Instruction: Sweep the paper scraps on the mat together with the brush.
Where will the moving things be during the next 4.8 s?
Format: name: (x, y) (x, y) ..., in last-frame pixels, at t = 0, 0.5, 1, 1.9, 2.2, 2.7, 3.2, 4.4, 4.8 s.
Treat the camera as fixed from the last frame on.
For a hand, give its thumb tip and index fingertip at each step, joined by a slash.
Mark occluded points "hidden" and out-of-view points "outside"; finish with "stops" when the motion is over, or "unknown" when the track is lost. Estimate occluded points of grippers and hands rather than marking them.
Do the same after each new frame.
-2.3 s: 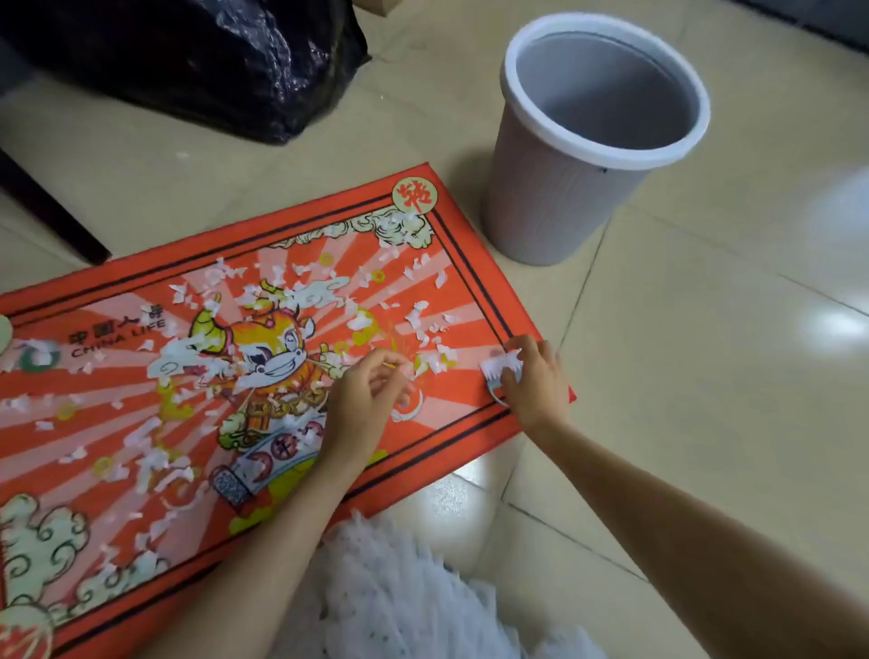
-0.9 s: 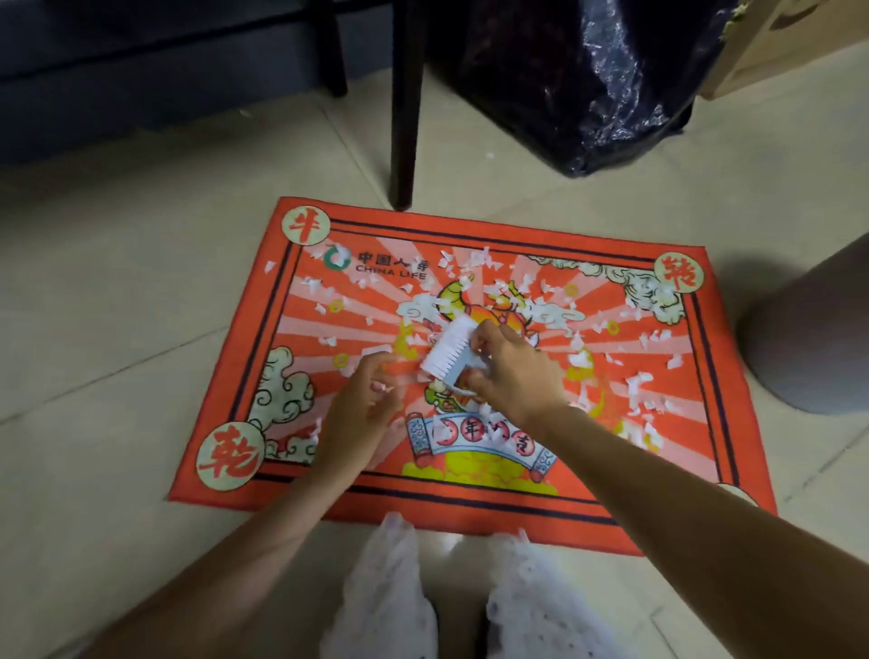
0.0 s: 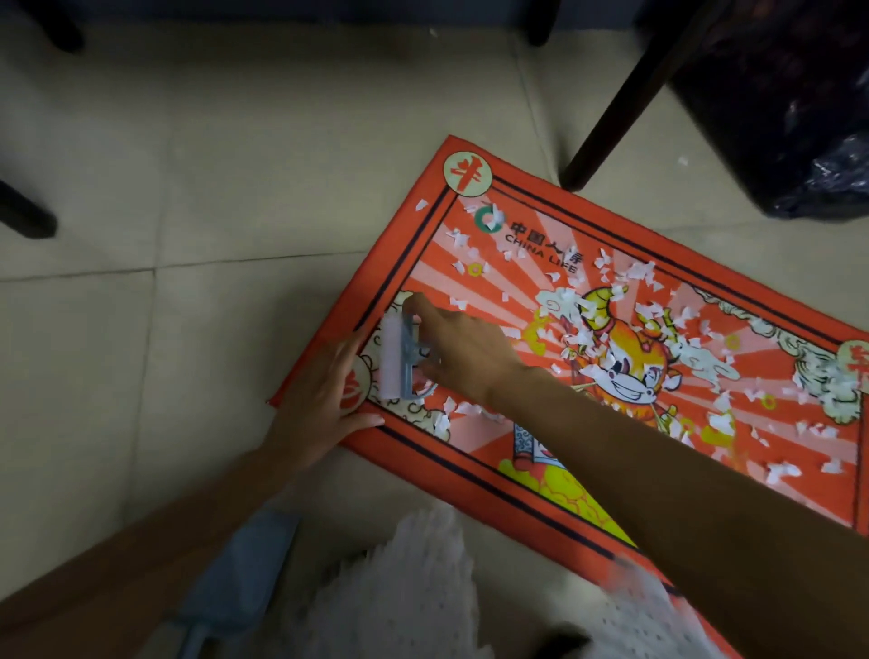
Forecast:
small blue and white scrub brush: (399, 356) (382, 359) (407, 362) (407, 371) (448, 370) (511, 333) (440, 402) (510, 374) (517, 363)
white paper scraps: (625, 326) (625, 326) (610, 327) (616, 335) (613, 334) (617, 314) (613, 335) (614, 336) (607, 360)
left hand: (390, 420)/(364, 328) (384, 425)/(351, 329) (397, 430)/(376, 331) (392, 437)/(380, 336) (392, 437)/(387, 331) (400, 435)/(392, 332) (409, 449)/(405, 342) (443, 439)/(441, 334) (448, 436)/(440, 331)
right hand: (428, 358)/(410, 309) (405, 340)/(369, 282) (427, 334)/(386, 294) (430, 355)/(407, 337) (468, 360)/(454, 336) (535, 319)/(518, 298) (458, 403)/(442, 385) (527, 349)/(492, 322) (539, 345)/(518, 318)

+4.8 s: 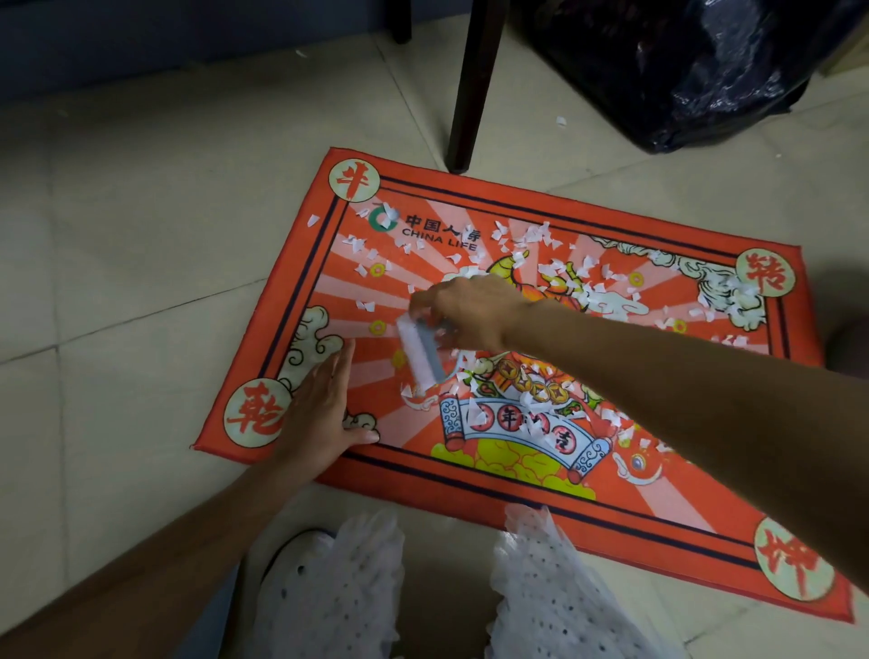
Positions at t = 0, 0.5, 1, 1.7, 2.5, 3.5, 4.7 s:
small blue and white scrub brush: (422, 351) (454, 336) (378, 423) (471, 344) (479, 365) (489, 339) (409, 289)
white paper scraps: (527, 326) (530, 335) (537, 323) (546, 358) (544, 352) (549, 349) (523, 337)
left hand: (380, 437)/(347, 338) (380, 434)/(350, 335) (364, 452)/(345, 350) (408, 453)/(392, 341) (407, 462)/(398, 347) (438, 442)/(425, 334) (388, 342)/(357, 277)
right hand: (439, 329)/(413, 308) (464, 313)/(448, 298) (394, 388)/(360, 377) (493, 322)/(476, 309) (494, 337)/(469, 323) (513, 318)/(496, 301) (421, 256)/(409, 239)

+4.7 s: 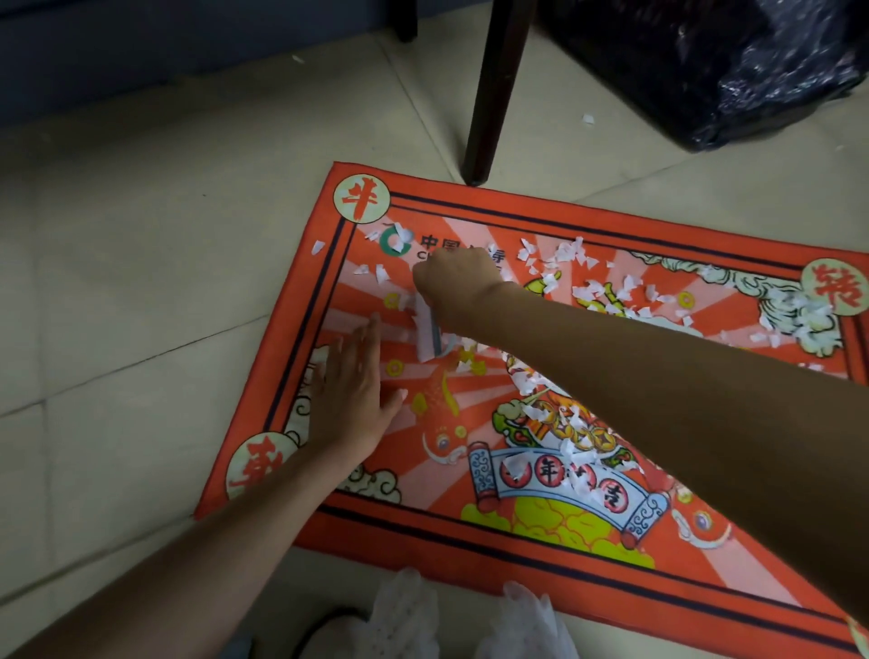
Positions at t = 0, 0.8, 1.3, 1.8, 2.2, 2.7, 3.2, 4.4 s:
small blue and white scrub brush: (429, 326) (425, 338) (493, 343) (469, 336) (545, 342) (470, 334) (528, 329) (321, 232)
white paper scraps: (563, 380) (573, 375) (590, 385) (570, 381) (590, 388) (577, 392) (586, 388) (550, 386)
left hand: (407, 385)/(370, 314) (421, 402)/(387, 325) (454, 410)/(427, 325) (437, 405)/(410, 319) (454, 420)/(432, 327) (446, 417)/(422, 327) (458, 414)/(433, 327) (346, 318)/(311, 293)
right hand: (442, 288)/(427, 269) (447, 303)/(433, 288) (517, 321)/(492, 296) (495, 304)/(473, 280) (573, 315)/(553, 294) (491, 305)/(472, 280) (556, 302)/(536, 281) (356, 247)/(343, 219)

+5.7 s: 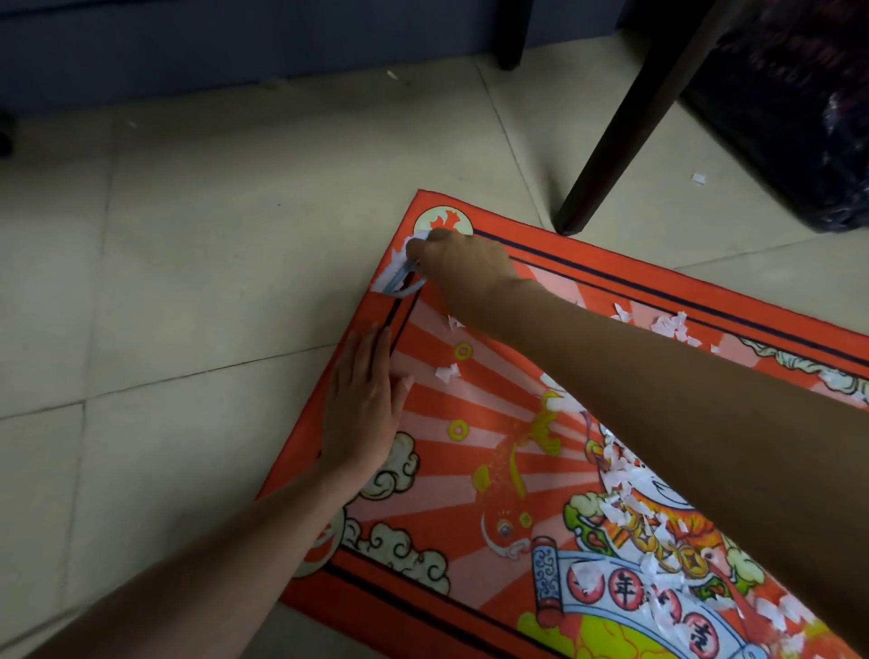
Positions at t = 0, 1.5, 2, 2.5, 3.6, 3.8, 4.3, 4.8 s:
small blue and white scrub brush: (399, 269) (406, 259) (444, 307) (488, 363) (478, 372) (513, 389) (572, 381) (535, 333)
white paper scraps: (645, 489) (644, 492) (653, 496) (663, 500) (665, 507) (671, 511) (679, 501) (666, 489)
right hand: (451, 268)/(418, 243) (455, 252)/(435, 231) unknown

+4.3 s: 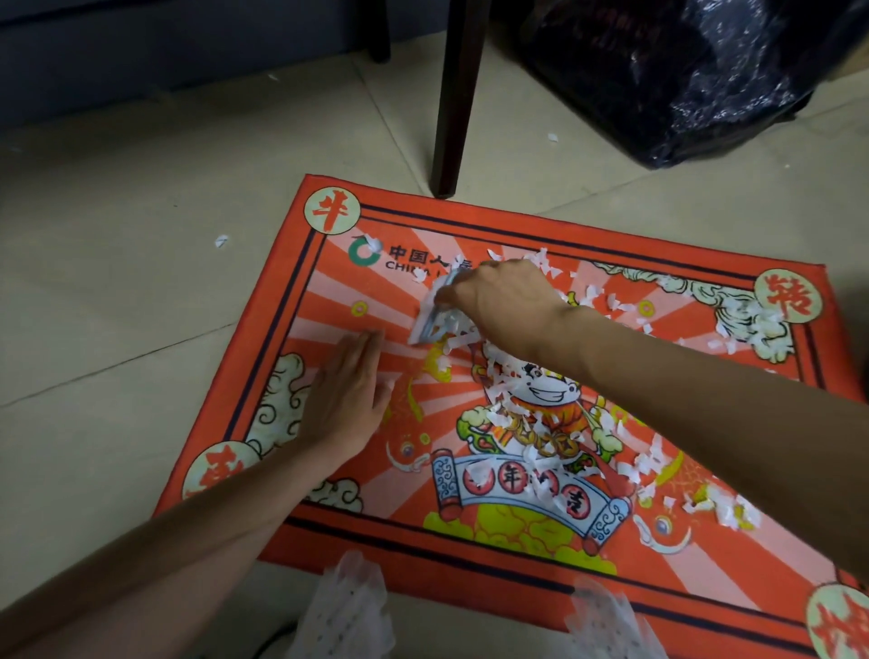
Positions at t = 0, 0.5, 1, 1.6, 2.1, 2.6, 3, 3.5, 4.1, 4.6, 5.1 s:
small blue and white scrub brush: (434, 307) (404, 275) (381, 224) (374, 232) (410, 260) (458, 295) (433, 255) (368, 238) (429, 283) (364, 223) (390, 244)
white paper scraps: (530, 387) (525, 384) (518, 367) (520, 379) (523, 386) (530, 387) (528, 384) (513, 382) (518, 373) (515, 371) (514, 366)
left hand: (391, 375)/(374, 325) (380, 344)/(367, 296) (372, 306)/(349, 249) (374, 305)/(354, 241) (381, 330)/(382, 266) (408, 349)/(421, 280) (400, 332)/(384, 278) (394, 325)/(372, 279) (386, 361)/(371, 321) (375, 312)/(355, 273) (369, 300)/(341, 263)
right hand: (484, 295)/(435, 289) (458, 283)/(398, 243) (438, 217)/(399, 188) (412, 229)/(391, 200) (446, 256)/(422, 224) (503, 286)/(468, 246) (487, 248)/(456, 223) (392, 231)/(383, 204) (442, 234)/(427, 222) (397, 197)/(380, 183) (383, 201)/(375, 184)

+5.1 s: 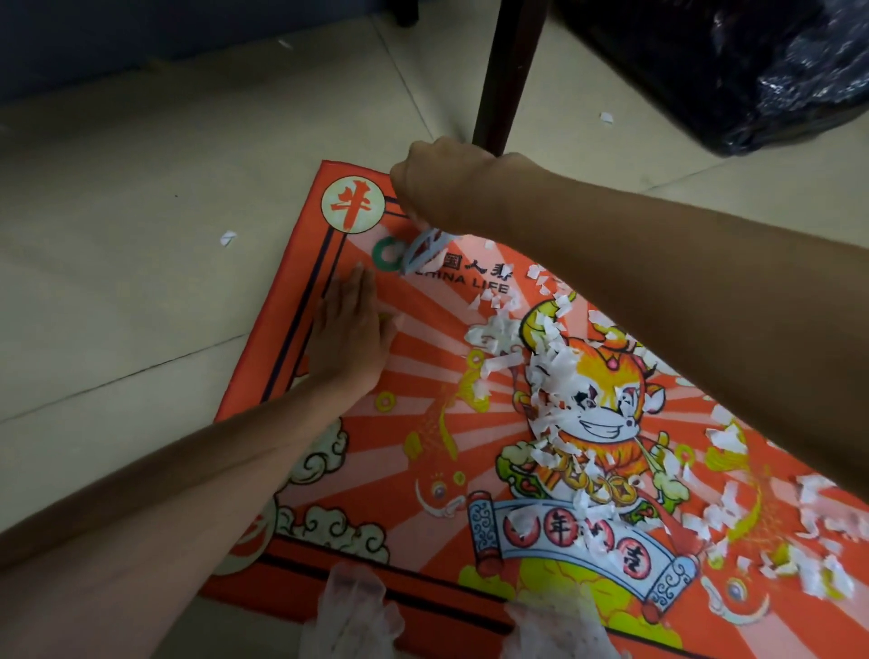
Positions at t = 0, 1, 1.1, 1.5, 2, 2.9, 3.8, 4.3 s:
small blue and white scrub brush: (425, 250) (521, 342) (537, 354) (570, 374) (470, 389) (529, 370) (596, 382) (555, 290)
white paper scraps: (570, 401) (591, 425) (598, 424) (609, 449) (600, 459) (626, 458) (622, 460) (612, 430)
left hand: (397, 312)/(365, 266) (458, 370)/(441, 316) (456, 371)/(443, 319) (461, 403)/(456, 348) (465, 439)/(422, 363) (470, 433)/(434, 340) (490, 454)/(469, 352) (497, 394)/(478, 298)
right hand: (419, 200)/(409, 178) (556, 279)/(519, 263) (571, 293)/(531, 277) (635, 331)/(578, 309) (536, 366)/(480, 343) (607, 355)/(531, 342) (685, 369)/(599, 354) (638, 311)/(575, 247)

